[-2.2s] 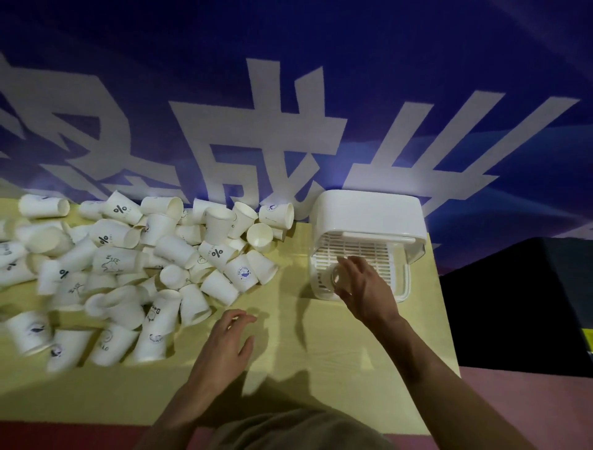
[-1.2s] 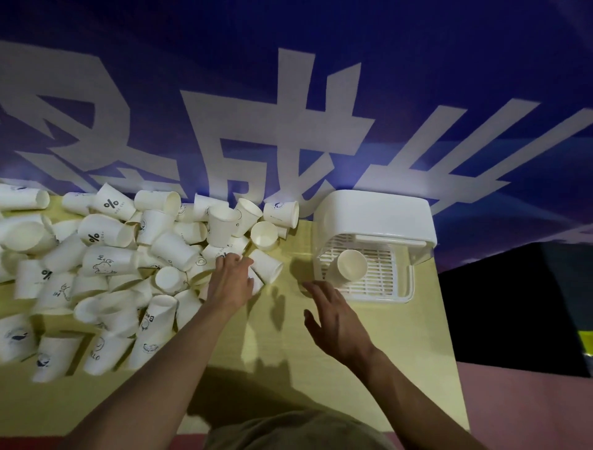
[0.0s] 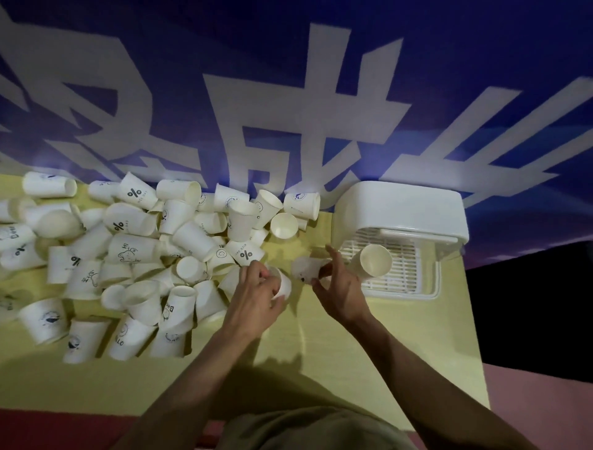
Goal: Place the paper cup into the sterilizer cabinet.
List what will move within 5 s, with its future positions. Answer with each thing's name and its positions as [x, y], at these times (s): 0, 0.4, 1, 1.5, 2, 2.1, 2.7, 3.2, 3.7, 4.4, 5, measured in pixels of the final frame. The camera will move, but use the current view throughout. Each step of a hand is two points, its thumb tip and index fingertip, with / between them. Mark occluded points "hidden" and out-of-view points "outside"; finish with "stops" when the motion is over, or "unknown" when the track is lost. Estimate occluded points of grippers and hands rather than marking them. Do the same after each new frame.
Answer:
paper cup with blue logo: [276, 284] [315, 297] [411, 274] [383, 276] [379, 274] [377, 272] [376, 269] hidden hidden hidden hidden
white paper cup: [310, 270] [341, 300] [426, 322] [419, 328] [423, 300] [423, 290] [386, 268] [364, 263] [371, 264] stops
white printed paper cup: [170, 342] [170, 342] [170, 342] [170, 342] [170, 342] [170, 342] [170, 342] [170, 342] [170, 342] [166, 339] [111, 387]
paper cup with blue logo: [209, 302] [209, 302] [209, 302] [209, 302] [209, 302] [209, 302] [209, 302] [209, 302] [209, 302] [194, 320] [180, 336]
left hand: [281, 299]/[273, 294] [324, 308]/[320, 297] [385, 287]/[408, 259] [375, 292]/[383, 258] [373, 289]/[380, 251] [374, 287]/[370, 246] [328, 313]/[324, 285] [264, 338]/[264, 320] [217, 348]/[211, 326] [170, 361]/[157, 339] [112, 407]/[95, 376]
right hand: [313, 279]/[324, 251] [341, 313]/[344, 306] [422, 329]/[438, 293] [418, 335]/[425, 313] [423, 307]/[430, 281] [422, 296]/[431, 270] [378, 287]/[381, 259] [354, 290]/[354, 256] [312, 330]/[309, 310] [216, 324]/[216, 291] [175, 351]/[170, 337]

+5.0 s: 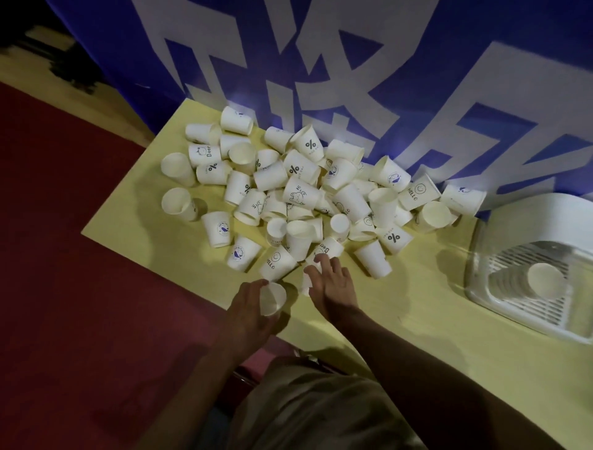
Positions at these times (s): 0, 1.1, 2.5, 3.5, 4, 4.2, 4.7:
white printed paper cup: [271, 299] [422, 301] [578, 281] [533, 280] hidden hidden hidden
paper cup with blue logo: [312, 281] [457, 310] outside outside [525, 287] [539, 287] [533, 283]
left hand: [283, 314]/[267, 285] [434, 321]/[443, 283] [573, 299]/outside [528, 314]/[574, 269] [509, 316]/[517, 273] [509, 310]/[514, 267] [526, 312]/[540, 267]
right hand: [317, 291]/[314, 277] [493, 321]/[478, 289] outside outside [527, 295]/[554, 262] [543, 297]/[578, 272] [549, 299]/[565, 281]

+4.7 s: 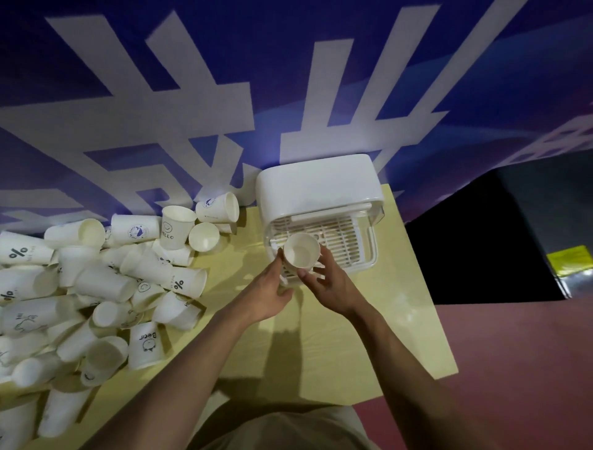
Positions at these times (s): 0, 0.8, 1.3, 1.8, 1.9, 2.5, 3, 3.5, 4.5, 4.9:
stack of nested paper cups: [299, 257] [293, 233] [287, 233] [286, 231] stops
paper cup with Beer print: [145, 345] [145, 345] [145, 345] [145, 345] [145, 345] [145, 345] [145, 345] [140, 354] [257, 308] [295, 270]
paper cup with small lettering: [176, 312] [176, 312] [176, 312] [176, 312] [176, 312] [176, 312] [176, 312] [172, 313] [315, 288] [345, 270]
left hand: [295, 290]/[287, 242] [301, 254]/[281, 219] [296, 257]/[274, 224] [294, 260]/[269, 221] [292, 259]/[270, 221] [198, 347]/[192, 319] [178, 362]/[167, 340] [165, 384]/[161, 364] [269, 320]/[240, 287] [304, 282]/[290, 251]
right hand: [298, 271]/[309, 242] [301, 227]/[301, 224] [294, 228]/[292, 230] [290, 232]/[290, 233] [288, 231]/[290, 231] [266, 318]/[264, 292] [222, 356]/[228, 328] [174, 333]/[154, 298] [322, 312]/[330, 305] [352, 291]/[353, 287]

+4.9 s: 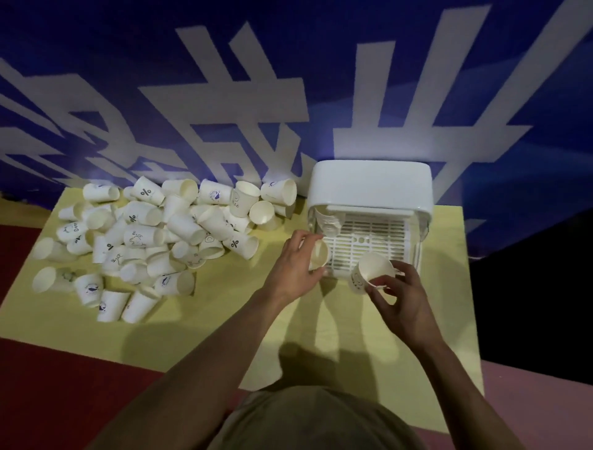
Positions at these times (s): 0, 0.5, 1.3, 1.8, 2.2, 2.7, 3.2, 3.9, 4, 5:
paper cup with Beer print: [318, 253] [332, 255] [319, 250] hidden hidden hidden hidden hidden hidden hidden
paper cup with small lettering: [372, 273] [386, 275] [338, 234] [328, 241] stops
paper cup with HELLO smiley: [140, 305] [140, 305] [140, 305] [140, 305] [140, 305] [140, 305] [140, 305] [139, 317] [140, 320] [266, 287]
paper cup with blue logo: [174, 284] [174, 284] [174, 284] [174, 284] [174, 284] [174, 284] [174, 284] [174, 284] [173, 283] [321, 293]
left hand: [325, 269]/[320, 237] [328, 272]/[326, 238] [294, 314]/[293, 292] [262, 337]/[264, 321] [253, 338]/[256, 321] [245, 331]/[249, 313] [139, 320]/[133, 297] [138, 324]/[141, 314] [141, 326]/[142, 319] [271, 304]/[264, 268]
right hand: [369, 292]/[372, 289] [387, 291]/[387, 285] [338, 255]/[340, 250] [324, 261]/[328, 258] [323, 268]/[327, 263] [334, 279]/[338, 260] [225, 316]/[224, 300] [162, 306]/[163, 297] [159, 303]/[160, 293] [329, 313]/[331, 306]

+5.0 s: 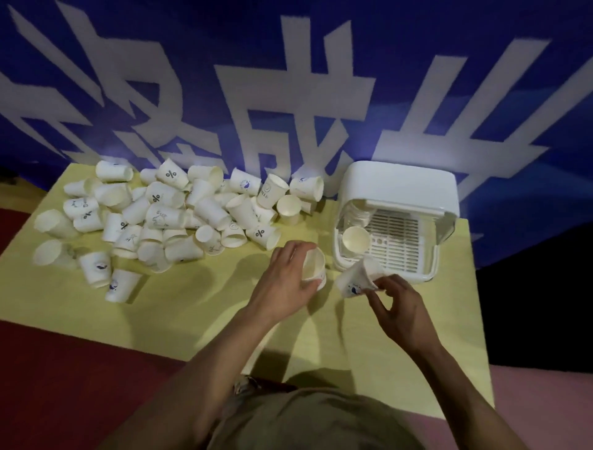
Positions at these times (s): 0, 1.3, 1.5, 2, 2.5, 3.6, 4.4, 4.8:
paper cup with HELLO smiley: [313, 266] [365, 238] [361, 244] [354, 241] hidden hidden hidden hidden
paper cup with blue logo: [359, 278] [392, 263] [386, 258] [377, 237] [354, 244] stops
paper cup with blue logo: [121, 286] [121, 286] [121, 286] [121, 286] [121, 286] [119, 281] [120, 304] [136, 289]
paper cup with HELLO smiley: [154, 256] [154, 256] [154, 256] [154, 256] [154, 256] [154, 256] [154, 271] [168, 273]
left hand: [319, 282]/[314, 247] [361, 255]/[367, 220] [360, 263]/[360, 229] [350, 259]/[346, 226] [297, 299]/[298, 281] [124, 291]/[112, 290] [124, 316]/[112, 291] [139, 305]/[135, 273]
right hand: [370, 295]/[372, 289] [410, 273]/[407, 274] [404, 267]/[401, 268] [390, 250]/[385, 248] [362, 261]/[361, 251] [190, 277]/[189, 265] [143, 271]/[141, 260] [154, 271]/[164, 253]

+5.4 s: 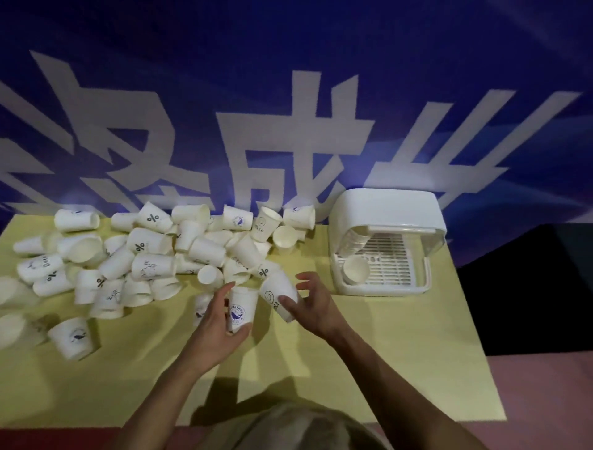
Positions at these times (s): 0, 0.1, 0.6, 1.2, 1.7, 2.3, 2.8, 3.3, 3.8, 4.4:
paper cup with blue logo: [242, 309] [264, 303] [357, 278] [374, 251] [372, 256] [365, 265] [360, 261] hidden hidden hidden
paper cup with HELLO smiley: [280, 294] [299, 299] [377, 299] [399, 307] [399, 306] [402, 286] [367, 264] [355, 268] stops
white paper cup: [204, 308] [204, 308] [204, 308] [204, 308] [204, 308] [204, 308] [204, 308] [204, 308] [200, 309] [191, 322]
left hand: [251, 325]/[234, 282] [272, 319]/[255, 275] [361, 295]/[346, 265] [370, 268]/[371, 234] [374, 268]/[358, 241] [366, 290]/[353, 252] [339, 298]/[335, 272] [282, 323]/[283, 306] [204, 328]/[183, 308] [192, 338]/[182, 301]
right hand: [277, 299]/[296, 279] [295, 307]/[316, 269] [374, 302]/[386, 270] [399, 309]/[413, 285] [399, 308]/[412, 282] [400, 289]/[415, 263] [365, 273]/[373, 245] [348, 283]/[364, 252] [321, 319]/[327, 291] [254, 297]/[260, 266]

